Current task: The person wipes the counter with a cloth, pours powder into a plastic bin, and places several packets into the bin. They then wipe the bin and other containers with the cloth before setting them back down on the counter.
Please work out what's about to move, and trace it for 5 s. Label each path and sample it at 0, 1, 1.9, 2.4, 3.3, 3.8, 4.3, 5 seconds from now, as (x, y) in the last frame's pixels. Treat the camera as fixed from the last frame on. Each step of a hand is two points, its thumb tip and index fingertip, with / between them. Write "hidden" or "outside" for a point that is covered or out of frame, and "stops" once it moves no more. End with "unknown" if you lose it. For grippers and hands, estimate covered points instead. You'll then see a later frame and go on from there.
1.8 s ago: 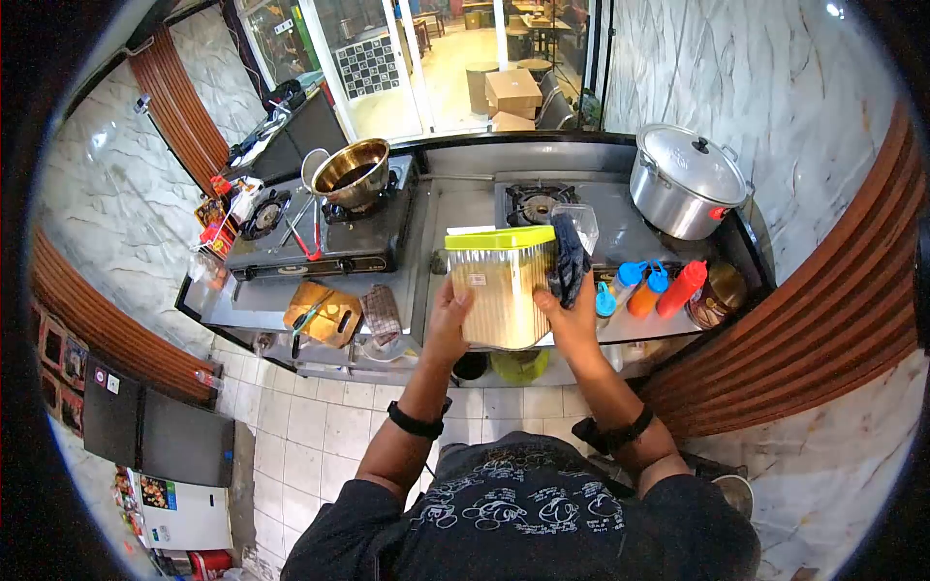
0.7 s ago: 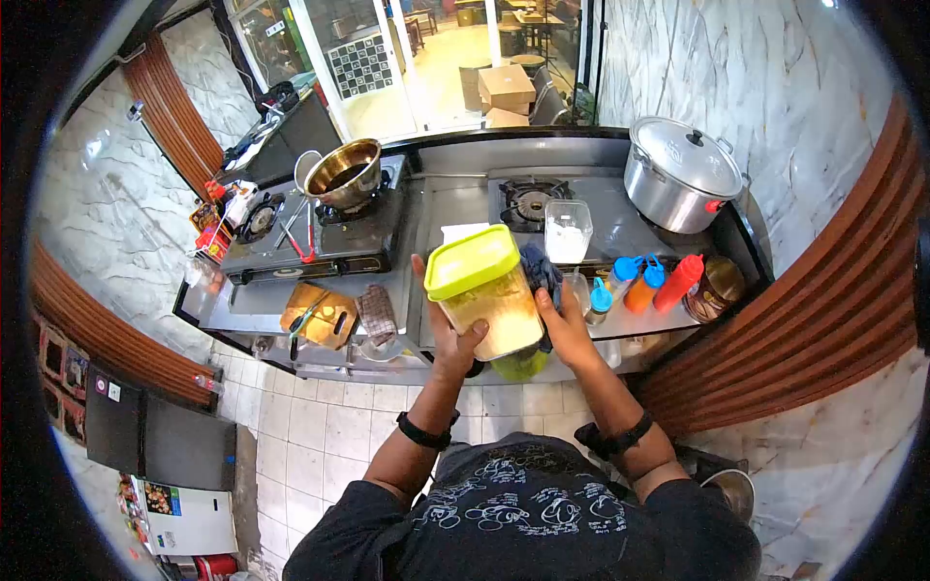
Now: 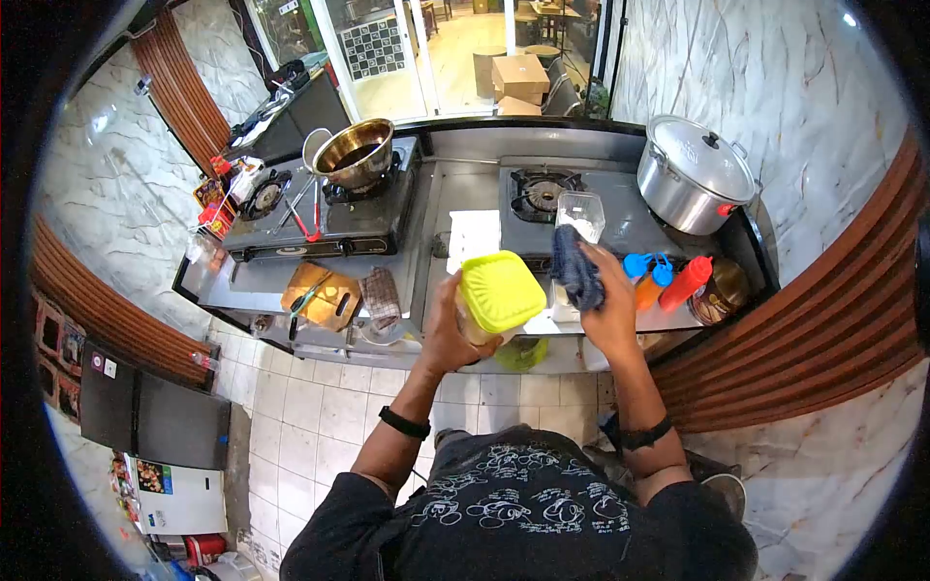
plastic container with lime-green lid: (498, 298) (338, 358) (295, 363) (289, 353) (283, 365) (287, 368) (281, 362) (292, 357)
dark blue cloth: (575, 269) (351, 380) (279, 335) (277, 343) (276, 350) (280, 359) (273, 344) (286, 351)
left hand: (499, 336)/(453, 269) (349, 390)/(307, 328) (307, 386)/(265, 329) (298, 385)/(262, 323) (294, 395)/(260, 336) (294, 396)/(263, 333) (286, 393)/(261, 324) (297, 384)/(271, 328)
right hand: (580, 291)/(579, 253) (363, 383)/(338, 357) (297, 348)/(277, 325) (292, 357)/(271, 336) (291, 353)/(270, 334) (294, 355)/(274, 341) (290, 346)/(267, 328) (299, 360)/(288, 339)

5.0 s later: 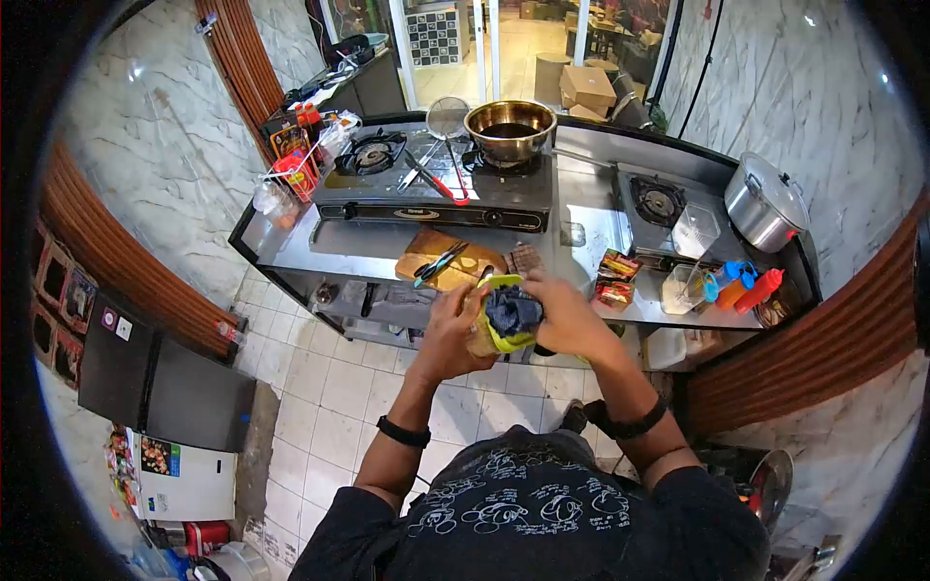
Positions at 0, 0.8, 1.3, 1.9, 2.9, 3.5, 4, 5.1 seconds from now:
plastic container with lime-green lid: (503, 320) (507, 320) (513, 314) (516, 320) (596, 246) (604, 199) (583, 184) (574, 174)
dark blue cloth: (511, 311) (519, 312) (540, 289) (563, 313) (647, 311) (696, 269) (661, 224) (655, 223)
left hand: (493, 354)/(484, 284) (506, 357)/(483, 273) (506, 355)/(483, 273) (508, 358)/(490, 280) (604, 265)/(576, 202) (621, 212)/(596, 189) (599, 192)/(578, 181) (600, 186)/(579, 171)
right hand: (533, 321)/(517, 296) (538, 316)/(518, 292) (558, 296)/(544, 272) (580, 314)/(563, 299) (652, 320)/(648, 297) (701, 278)/(694, 253) (669, 234)/(659, 214) (664, 233)/(653, 214)

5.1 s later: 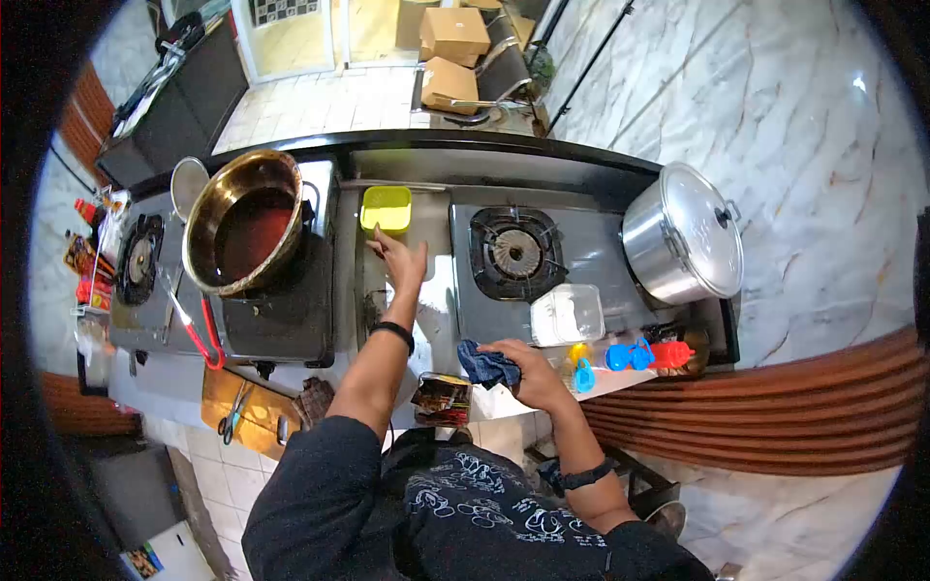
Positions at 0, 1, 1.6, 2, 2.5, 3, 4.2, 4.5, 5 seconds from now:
dark blue cloth: (487, 365) (618, 388) (534, 468) (432, 532) (365, 568) (361, 557) outside (387, 556) (376, 552)
clear ribbed container of white powder: (567, 315) (554, 340) (434, 479) (371, 572) (312, 546) (309, 570) (310, 552) outside (303, 557)
left hand: (421, 241)/(385, 224) (566, 369)/(533, 312) (450, 533)/(360, 456) outside/(318, 543) outside/(254, 536) outside/(269, 557) outside/(253, 551) outside/(290, 576) outside/(259, 564)
right hand: (501, 376)/(484, 349) (604, 407)/(628, 380) (526, 481)/(541, 457) (430, 552)/(417, 512) (345, 580)/(357, 550) (348, 575)/(342, 530) outside/(349, 568) (380, 575)/(363, 529) (373, 561)/(355, 530)

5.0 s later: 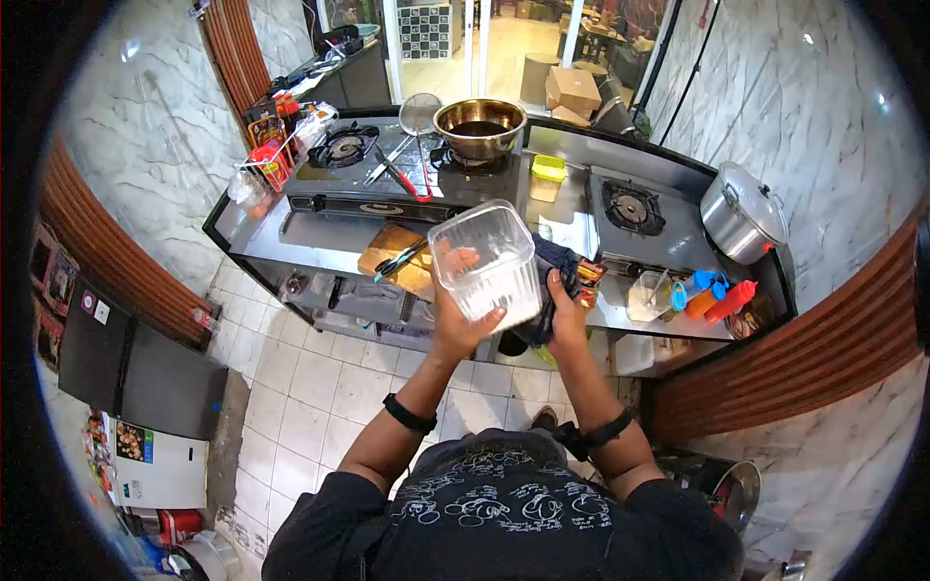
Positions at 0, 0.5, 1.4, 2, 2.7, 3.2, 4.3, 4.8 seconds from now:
dark blue cloth: (552, 279) (550, 322) (581, 323) (610, 312) (651, 273) (636, 258) stops
clear ribbed container of white powder: (488, 266) (512, 268) (559, 216) (569, 213) (557, 211) (555, 215) (568, 216) (568, 216)
left hand: (504, 310)/(452, 245) (538, 309)/(506, 253) (603, 247)/(552, 201) (615, 234)/(558, 198) (578, 224)/(541, 201) (577, 226)/(537, 206) (538, 184)/(538, 195) (551, 185)/(541, 199)
right hand: (554, 271)/(539, 262) (577, 281)/(540, 275) (586, 305)/(577, 294) (615, 317)/(604, 296) (654, 272)/(655, 263) (637, 257)/(641, 251) (631, 245)/(635, 241) (634, 247)/(638, 245)

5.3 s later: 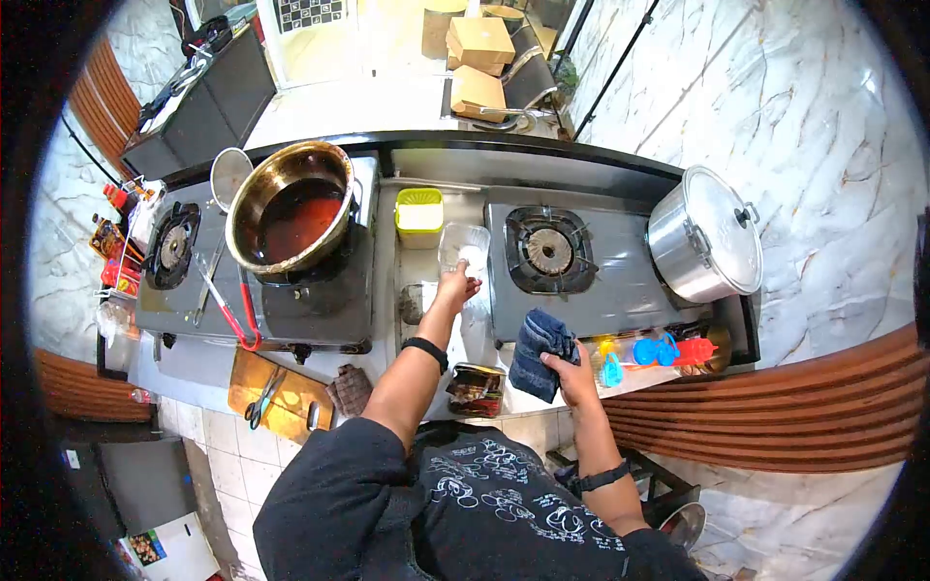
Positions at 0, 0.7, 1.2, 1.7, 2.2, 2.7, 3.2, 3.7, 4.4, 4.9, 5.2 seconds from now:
dark blue cloth: (542, 353) (544, 360) (536, 357) (552, 374) (552, 382) (566, 426) (612, 449) (617, 457) (617, 420) (629, 423) (611, 449)
clear ribbed container of white powder: (464, 250) (465, 247) (420, 263) stops
clear container of cream powder with spoon: (574, 367) (574, 367) (574, 367) (574, 367) (574, 367) (574, 367) (574, 367) (571, 370) (587, 405) (606, 438) (565, 471)
left hand: (462, 258)/(469, 270) (465, 259)/(472, 263) (418, 276)/(431, 285) (417, 269)/(429, 279) (455, 281)/(456, 283) (560, 368)/(558, 361) (565, 384)/(551, 387) (567, 400)/(546, 354) (588, 434)/(564, 391) (592, 474)/(565, 414) (571, 502)/(525, 451)
right hand: (542, 354)/(551, 336) (543, 363)/(551, 345) (533, 360)/(537, 340) (551, 374)/(556, 356) (551, 383)/(554, 365) (569, 433)/(567, 410) (612, 451)/(611, 434) (617, 457)/(618, 442) (616, 426)/(622, 405) (625, 431)/(621, 405) (604, 460)/(605, 431)

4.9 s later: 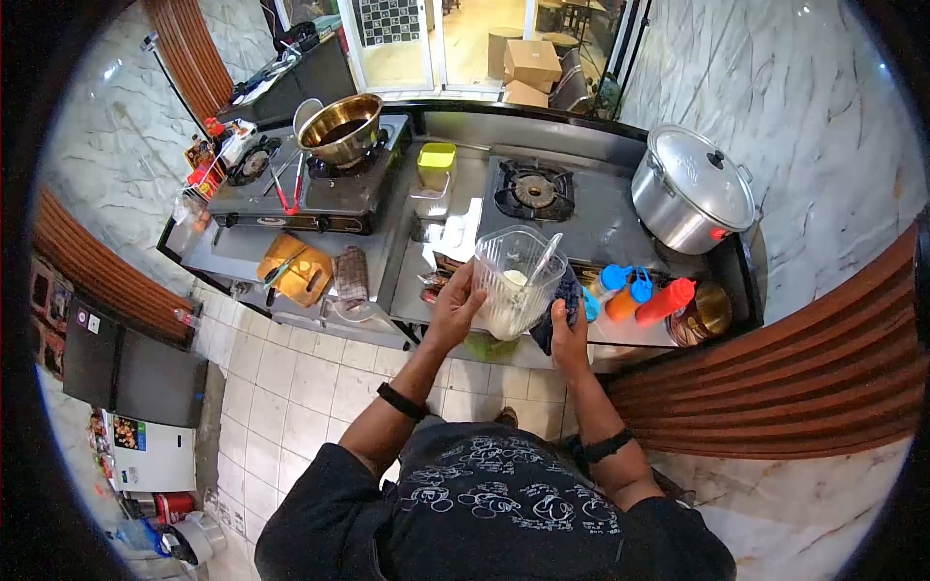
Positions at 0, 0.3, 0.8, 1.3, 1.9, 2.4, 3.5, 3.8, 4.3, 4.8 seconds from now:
dark blue cloth: (562, 302) (523, 297) (451, 297) (376, 303) (397, 302) (382, 319) (367, 308) (383, 304) (394, 298) (348, 345)
clear container of cream powder with spoon: (516, 280) (461, 293) (381, 292) (314, 299) (318, 304) (317, 323) (306, 310) (292, 336) (284, 322) (281, 278)
left hand: (491, 302)/(486, 260) (472, 342)/(434, 262) (366, 314)/(362, 270) (333, 337)/(304, 271) (305, 318)/(310, 281) (329, 364)/(313, 289) (318, 351)/(308, 278) (288, 378)/(315, 298) (282, 350)/(299, 275) (317, 322)/(273, 259)
right hand: (553, 302)/(556, 284) (512, 302)/(519, 278) (442, 293)/(454, 278) (361, 302)/(379, 283) (382, 293)/(402, 289) (368, 317)/(381, 305) (355, 308)/(371, 293) (371, 304)/(379, 292) (377, 296)/(392, 288) (369, 316)/(357, 299)

